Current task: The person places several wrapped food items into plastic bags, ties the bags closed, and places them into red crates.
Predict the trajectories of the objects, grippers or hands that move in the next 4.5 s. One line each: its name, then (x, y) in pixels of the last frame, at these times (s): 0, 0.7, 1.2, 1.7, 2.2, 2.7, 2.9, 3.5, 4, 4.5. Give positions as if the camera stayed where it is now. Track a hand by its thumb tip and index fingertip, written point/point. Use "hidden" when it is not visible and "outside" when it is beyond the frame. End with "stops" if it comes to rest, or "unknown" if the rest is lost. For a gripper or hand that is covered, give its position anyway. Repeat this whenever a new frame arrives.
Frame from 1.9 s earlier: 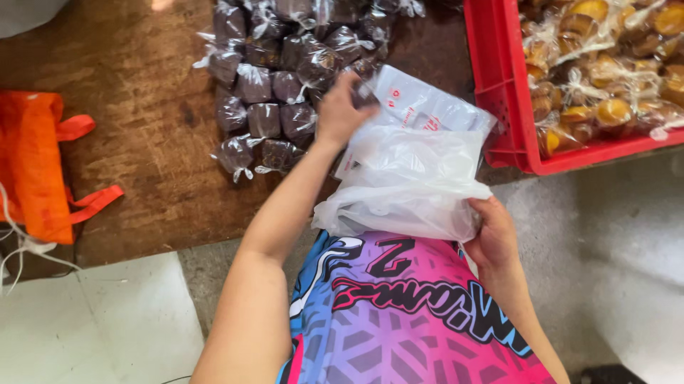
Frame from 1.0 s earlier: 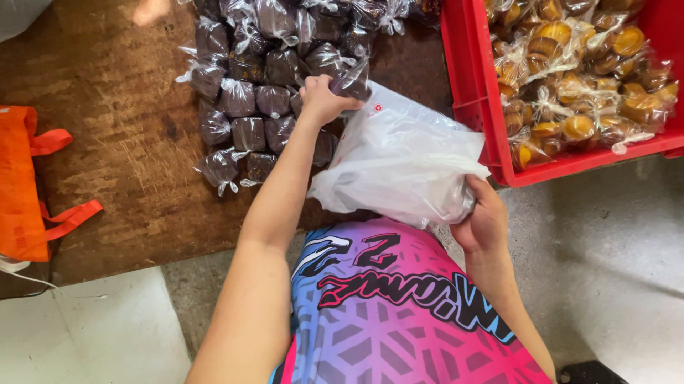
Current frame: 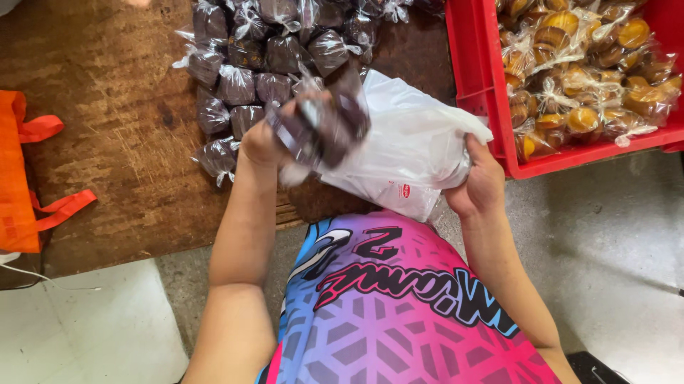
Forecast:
white plastic bag: (411, 151) (449, 156) (444, 161) (445, 164) (440, 165) (434, 164) (446, 171) (465, 170) (454, 169) (446, 168)
bunch of wrapped purple cakes: (321, 126) (392, 123) (401, 142) (404, 140) (403, 143) (404, 142) hidden hidden hidden hidden
bunch of wrapped purple cakes: (308, 52) (308, 52) (316, 54) (286, 51) (295, 53) (303, 111) (369, 175) hidden hidden hidden
bunch of wrapped purple cakes: (306, 116) (306, 116) (306, 116) (306, 116) (306, 116) (306, 116) (306, 116) (318, 116) (320, 129) (310, 149)
left hand: (316, 156)/(346, 99) (403, 175)/(416, 129) (344, 68)/(323, 36) (303, 50)/(269, 39) (316, 60)/(274, 35) (271, 119)/(294, 84) (337, 178)/(377, 144) (336, 102)/(323, 77) (329, 124)/(318, 87) (322, 175)/(320, 137)
right hand: (472, 135)/(452, 122) (522, 161)/(484, 140) (515, 173)/(506, 142) (520, 175)/(513, 142) (510, 179)/(500, 150) (506, 179)/(497, 150) (503, 183)/(493, 155) (537, 177)/(532, 148) (523, 173)/(520, 146) (513, 172)/(510, 145)

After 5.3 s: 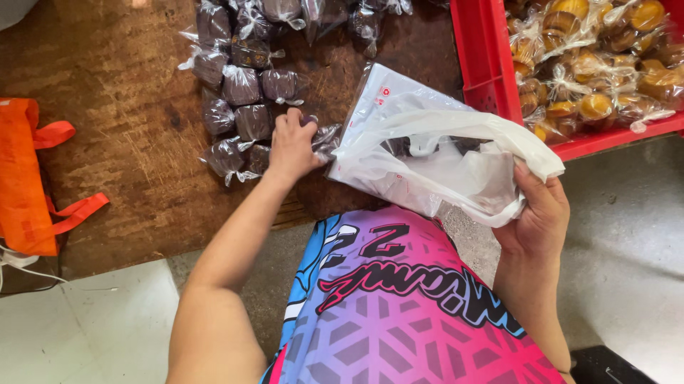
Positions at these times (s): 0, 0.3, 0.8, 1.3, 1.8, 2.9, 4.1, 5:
white plastic bag: (454, 162) (455, 163) (450, 162) (440, 130) (458, 136) (484, 141) (470, 172) outside
bunch of wrapped purple cakes: (318, 139) (313, 142) (420, 170) hidden hidden hidden hidden hidden
bunch of wrapped purple cakes: (261, 85) (261, 85) (261, 85) (261, 85) (266, 85) (347, 155) hidden hidden
left hand: (323, 160)/(313, 133) (323, 160)/(309, 134) (406, 178)/(434, 154) (320, 97)/(312, 67) (301, 103)/(285, 67) (320, 172)/(338, 112) (381, 159)/(388, 152) outside
right hand: (523, 167)/(524, 143) (521, 168)/(521, 145) (488, 186)/(490, 156) (524, 174)/(516, 173) (556, 180)/(564, 183) (604, 169)/(605, 167) (547, 250)/(533, 223) (674, 328)/(669, 322)

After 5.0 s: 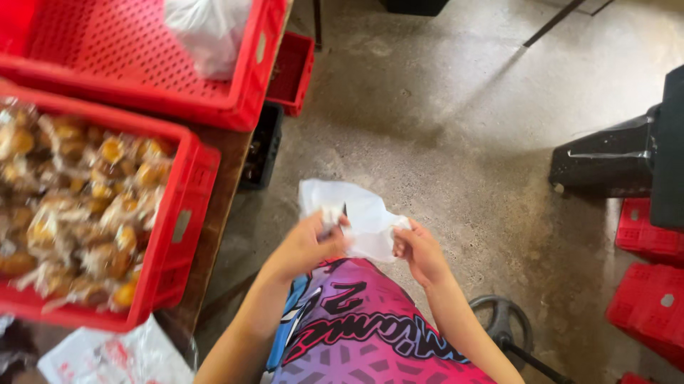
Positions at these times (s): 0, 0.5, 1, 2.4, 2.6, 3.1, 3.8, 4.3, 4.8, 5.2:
white plastic bag: (353, 217) (425, 74) outside outside outside outside outside outside outside outside
left hand: (344, 241)/(340, 229) (441, 69)/(425, 69) outside outside outside outside outside outside outside outside
right hand: (394, 230)/(391, 228) (474, 89)/(469, 87) outside outside outside outside outside outside outside outside

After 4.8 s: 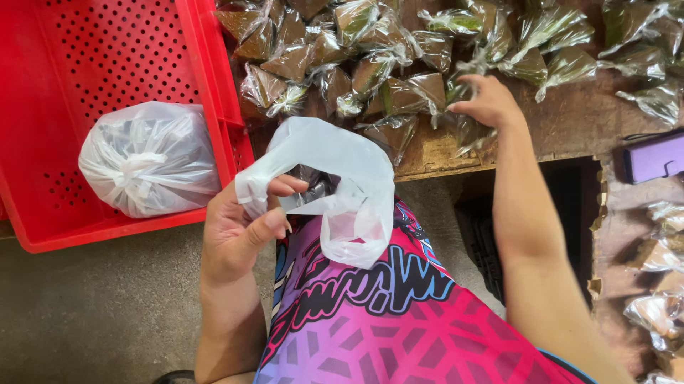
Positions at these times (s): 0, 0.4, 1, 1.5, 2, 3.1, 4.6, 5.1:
white plastic bag: (326, 187) (329, 184) (304, 185) (321, 186) (323, 187) (300, 178) (282, 158) (345, 195)
bunch of wrapped green cake wedges: (468, 101) (473, 163) (276, 173) hidden hidden hidden hidden hidden
bunch of wrapped green cake wedges: (421, 93) (421, 93) (421, 93) (431, 90) (438, 105) hidden hidden hidden
bunch of wrapped green cake wedges: (389, 119) (389, 119) (389, 119) (389, 119) (389, 119) (389, 119) (335, 199) (336, 204)
left hand: (278, 214)/(284, 189) (282, 226)/(298, 138) (264, 220)/(269, 161) (283, 215)/(282, 161) (294, 238)/(293, 166) (257, 198)/(270, 156) (248, 265)/(288, 168) (252, 286)/(318, 197)
right hand: (453, 111)/(460, 81) (487, 166)/(456, 146) (358, 167)/(346, 166) (406, 89)/(422, 91) (443, 114)/(443, 90) (384, 123)/(391, 106) (339, 163)/(325, 158) (386, 210)/(393, 194)

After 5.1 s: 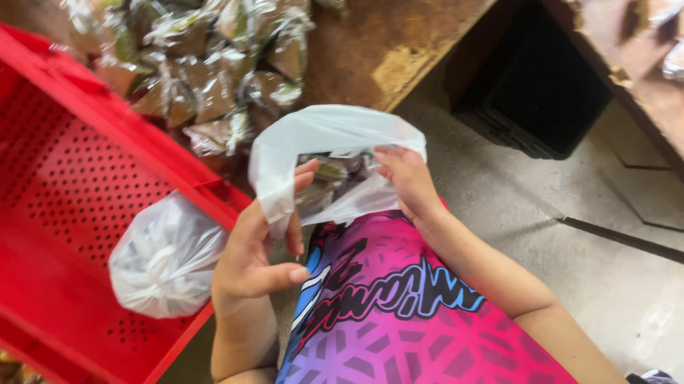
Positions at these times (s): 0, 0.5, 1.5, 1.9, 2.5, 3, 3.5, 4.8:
white plastic bag: (333, 162) (524, 180) outside outside outside outside outside outside
bunch of wrapped brown cake wedges: hidden hidden outside (672, 67) (659, 71) outside (635, 184) hidden
left hand: (304, 282)/(306, 175) (590, 280)/(560, 171) (679, 68)/outside (653, 79)/outside (665, 77)/outside outside (650, 189)/(640, 186) outside
right hand: (381, 152)/(379, 136) (551, 187)/(539, 163) outside outside outside outside outside outside

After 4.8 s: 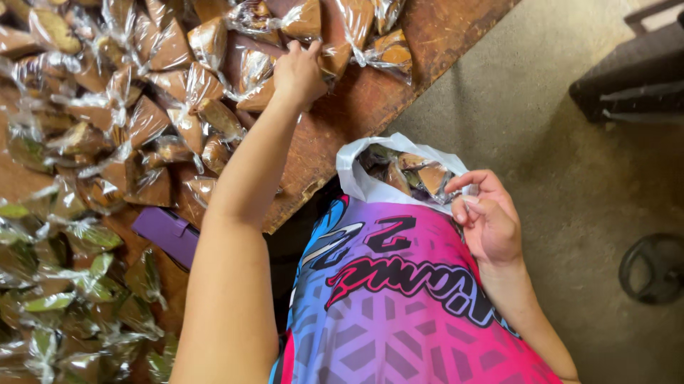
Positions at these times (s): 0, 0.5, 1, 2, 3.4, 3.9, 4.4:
white plastic bag: (401, 173) (414, 171) (421, 168) (424, 165) (455, 172) (593, 161) (377, 112)
bunch of wrapped brown cake wedges: (327, 60) (328, 72) (321, 73) (441, 183) hidden hidden hidden
bunch of wrapped brown cake wedges: (376, 41) (376, 41) (376, 41) (376, 41) (466, 173) (569, 171) hidden
left hand: (314, 82)/(316, 51) (314, 89)/(313, 71) (316, 91)/(307, 74) (449, 184)/(450, 178) (443, 175)/(437, 162) (488, 217)/(491, 203) unknown
right hand: (474, 203)/(464, 186) (489, 182)/(476, 166) (493, 182)/(481, 166) (486, 201)/(472, 183) (546, 186)/(530, 167) outside outside

